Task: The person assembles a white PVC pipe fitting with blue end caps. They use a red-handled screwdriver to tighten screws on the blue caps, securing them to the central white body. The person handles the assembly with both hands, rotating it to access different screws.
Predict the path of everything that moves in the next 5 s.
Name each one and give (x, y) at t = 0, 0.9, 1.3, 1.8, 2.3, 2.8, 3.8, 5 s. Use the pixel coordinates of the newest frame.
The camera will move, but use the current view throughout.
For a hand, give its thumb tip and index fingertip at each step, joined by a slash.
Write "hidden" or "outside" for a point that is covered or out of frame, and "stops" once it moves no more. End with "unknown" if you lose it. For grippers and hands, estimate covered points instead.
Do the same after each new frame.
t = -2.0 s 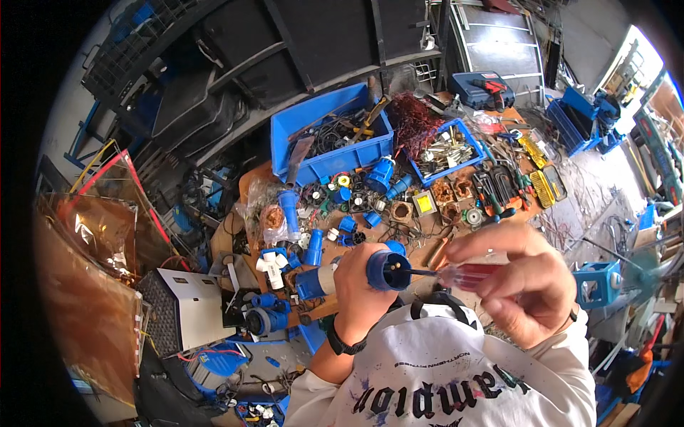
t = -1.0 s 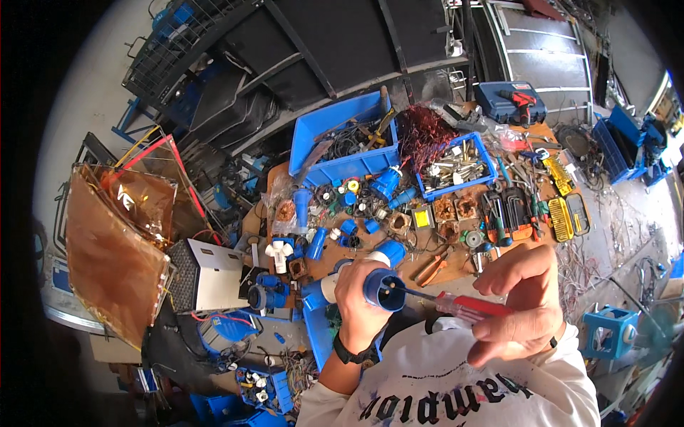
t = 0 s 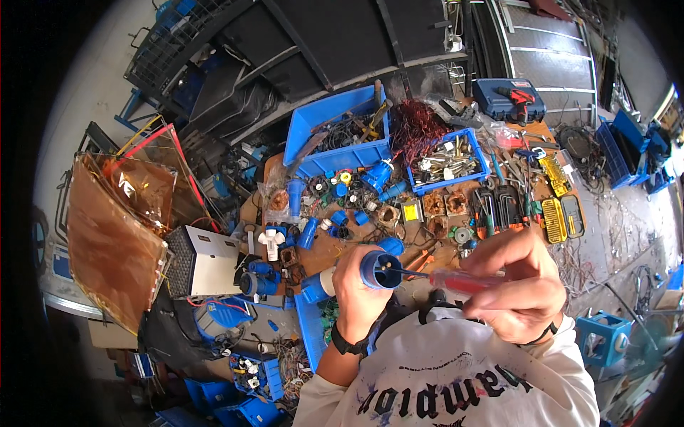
red-handled screwdriver: (449, 281) (433, 291) (435, 296) (438, 295) (435, 290) (428, 290) (396, 287) (344, 238)
white multi-way fitting with blue ends: (328, 282) (322, 293) (322, 294) (323, 294) (322, 296) (321, 297) (309, 296) (274, 246)
blue plug end cap: (381, 270) (373, 276) (375, 277) (375, 275) (372, 276) (370, 276) (355, 275) (240, 228)
right hand: (471, 311)/(474, 299) (448, 327)/(458, 275) (447, 332)/(449, 294) (447, 327)/(456, 291) (452, 317)/(458, 282) (439, 319)/(459, 252) (398, 314)/(407, 262) (321, 257)/(334, 215)

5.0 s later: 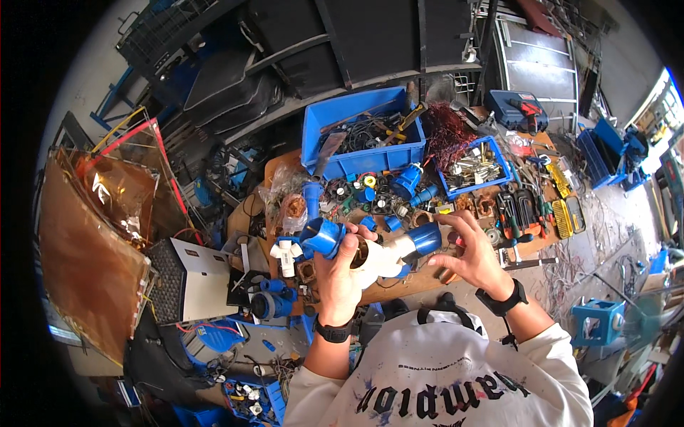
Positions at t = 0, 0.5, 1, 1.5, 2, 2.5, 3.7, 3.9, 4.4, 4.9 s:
red-handled screwdriver: (457, 241) (458, 243) (475, 248) (484, 252) (492, 249) (501, 237) (499, 240) (502, 241) (503, 242) (509, 253)
white multi-way fitting with blue ends: (383, 258) (386, 258) (391, 260) (401, 266) (410, 266) (419, 263) (419, 276) (420, 279) (421, 278) (419, 267)
blue plug end cap: (323, 237) (323, 227) (321, 240) (325, 243) (336, 239) (354, 230) (352, 226) (355, 228) (352, 233) (345, 257)
left hand: (351, 238)/(353, 231) (344, 233)/(353, 220) (354, 239)/(318, 208) (341, 237)/(337, 225) (355, 233)/(351, 226) (372, 242)/(368, 205) (346, 215)/(366, 213) (348, 216)/(371, 219) (346, 226)/(368, 220) (352, 284)/(355, 223)
right hand: (429, 265)/(441, 217) (429, 271)/(430, 230) (440, 275)/(445, 235) (450, 280)/(456, 240) (457, 278)/(463, 239) (468, 269)/(467, 229) (471, 277)/(464, 234) (474, 279)/(466, 236) (473, 278)/(467, 236) (470, 282)/(476, 243)

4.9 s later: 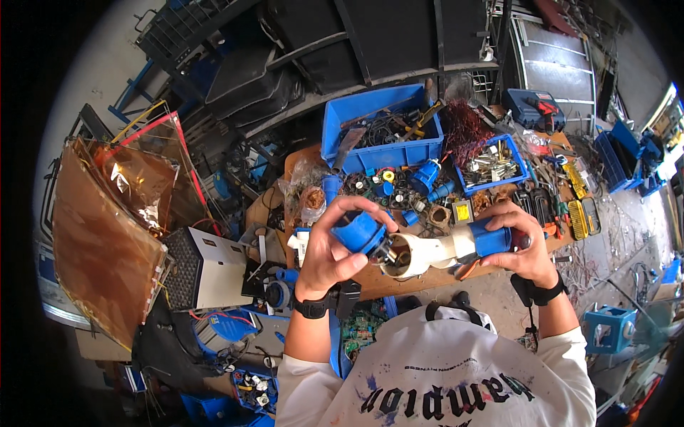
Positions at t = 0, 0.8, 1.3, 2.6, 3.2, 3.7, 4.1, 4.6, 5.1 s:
red-handled screwdriver: (522, 240) (534, 270) (538, 270) (549, 254) (542, 235) (538, 223) (527, 221) (516, 218) hidden
white multi-way fitting with blue ends: (433, 252) (439, 253) (442, 239) (441, 238) (445, 244) (445, 240) (446, 248) (444, 246) (430, 244)
blue plug end cap: (360, 234) (352, 277) (357, 273) (371, 290) (370, 279) (366, 247) (382, 235) (408, 217) (414, 210)
left hand: (366, 259)/(371, 203) (360, 305)/(358, 268) (378, 296)/(346, 263) (393, 320)/(390, 280) (380, 297)/(395, 277) (366, 262)/(369, 232) (382, 228)/(385, 233) (410, 202)/(396, 231) (415, 196)/(397, 225)
right hand: (483, 269)/(489, 229) (487, 279)/(505, 249) (489, 274)/(511, 247) (503, 266)/(521, 236) (497, 263)/(511, 218) (499, 252)/(507, 208) (497, 252)/(498, 211) (489, 240)/(488, 203) (428, 263)/(441, 204)

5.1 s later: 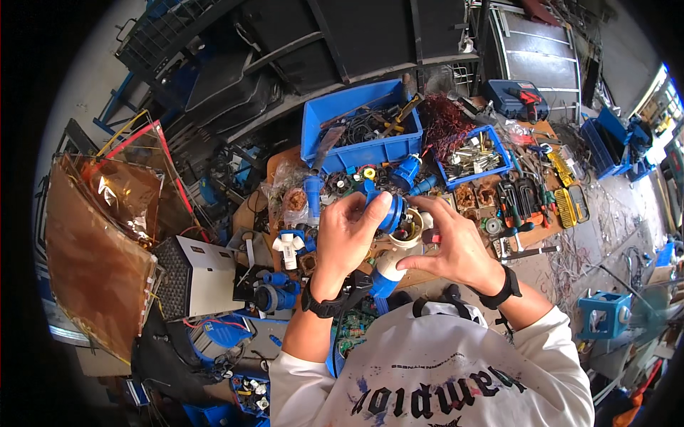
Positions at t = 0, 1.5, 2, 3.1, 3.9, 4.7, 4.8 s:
red-handled screwdriver: hidden (449, 256) (507, 245) (632, 197) (648, 202) (635, 214) (631, 220)
white multi-way fitting with blue ends: (404, 243) (423, 282) (488, 271) (534, 245) (536, 254) stops
blue plug end cap: (386, 210) (409, 218) (468, 196) (511, 167) (516, 173) stops
left hand: (385, 196)/(370, 226) (423, 239)/(425, 206) (467, 182)/(479, 192) (520, 152)/(515, 167) (529, 165)/(518, 172) stops
right hand: (403, 263)/(414, 202) (423, 289)/(425, 255) (489, 286)/(477, 247) (683, 201)/(668, 201) (671, 213)/(651, 201) (637, 249)/(640, 202) (631, 259)/(635, 204)

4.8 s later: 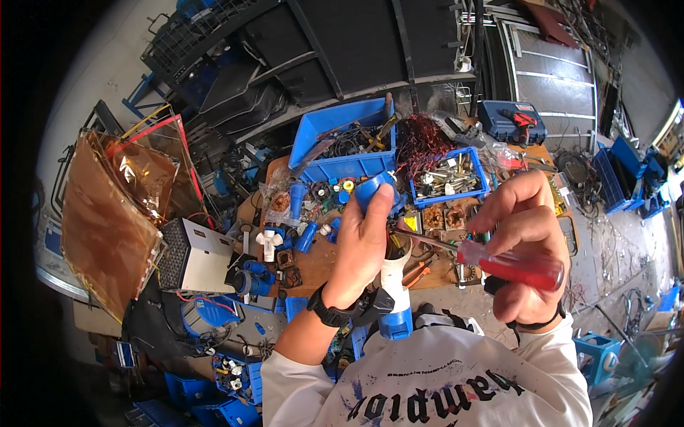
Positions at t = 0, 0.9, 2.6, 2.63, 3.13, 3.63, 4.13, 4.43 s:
red-handled screwdriver: (481, 256) (465, 237) (456, 227) (455, 227) (452, 233) (451, 230) (448, 247) (450, 238)
blue plug end cap: (376, 194) (365, 195) stops
left hand: (382, 183)/(393, 187) (373, 186)/(381, 192) stops
right hand: (472, 308)/(498, 235) (474, 268)/(513, 213) (488, 254)/(511, 199) (489, 257)/(506, 198) (479, 258)/(507, 203) (472, 258)/(499, 209) (450, 292)/(471, 243) (467, 264)/(484, 230)

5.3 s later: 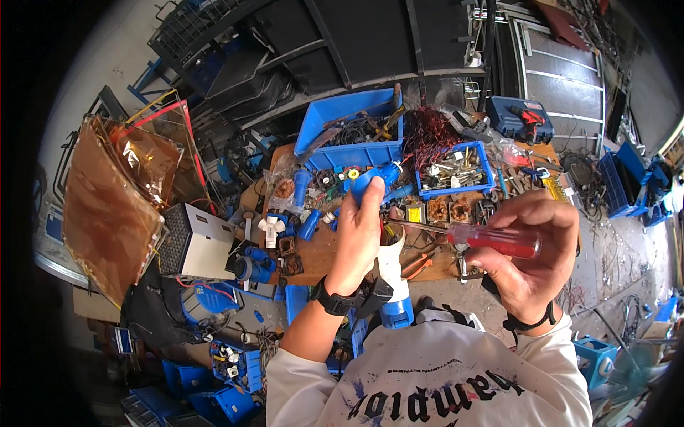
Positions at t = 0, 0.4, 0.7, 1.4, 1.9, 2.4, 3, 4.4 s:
red-handled screwdriver: (470, 237) (466, 228) (465, 235) (465, 223) (466, 220) (465, 216) (465, 226) (358, 228)
white multi-way fitting with blue ends: (391, 266) (392, 266) (392, 268) (392, 263) (389, 262) (382, 260) (353, 259) (278, 245)
blue plug end cap: (369, 187) (369, 188) (369, 187) (367, 185) (364, 184) (356, 186) (323, 204) (266, 198)
left hand: (376, 180)/(387, 180) (376, 180)/(388, 182) (378, 179)/(388, 180) (373, 178)/(381, 178) (371, 177)/(377, 175) (360, 177)/(368, 179) (327, 193)/(347, 201) (259, 192)/(279, 197)
right hand: (468, 261)/(520, 219) (479, 251)/(502, 217) (465, 272)/(497, 227) (484, 250)/(517, 205) (476, 238)/(491, 191) (480, 221)/(494, 193) (490, 227)/(506, 199) (376, 237)/(402, 215)

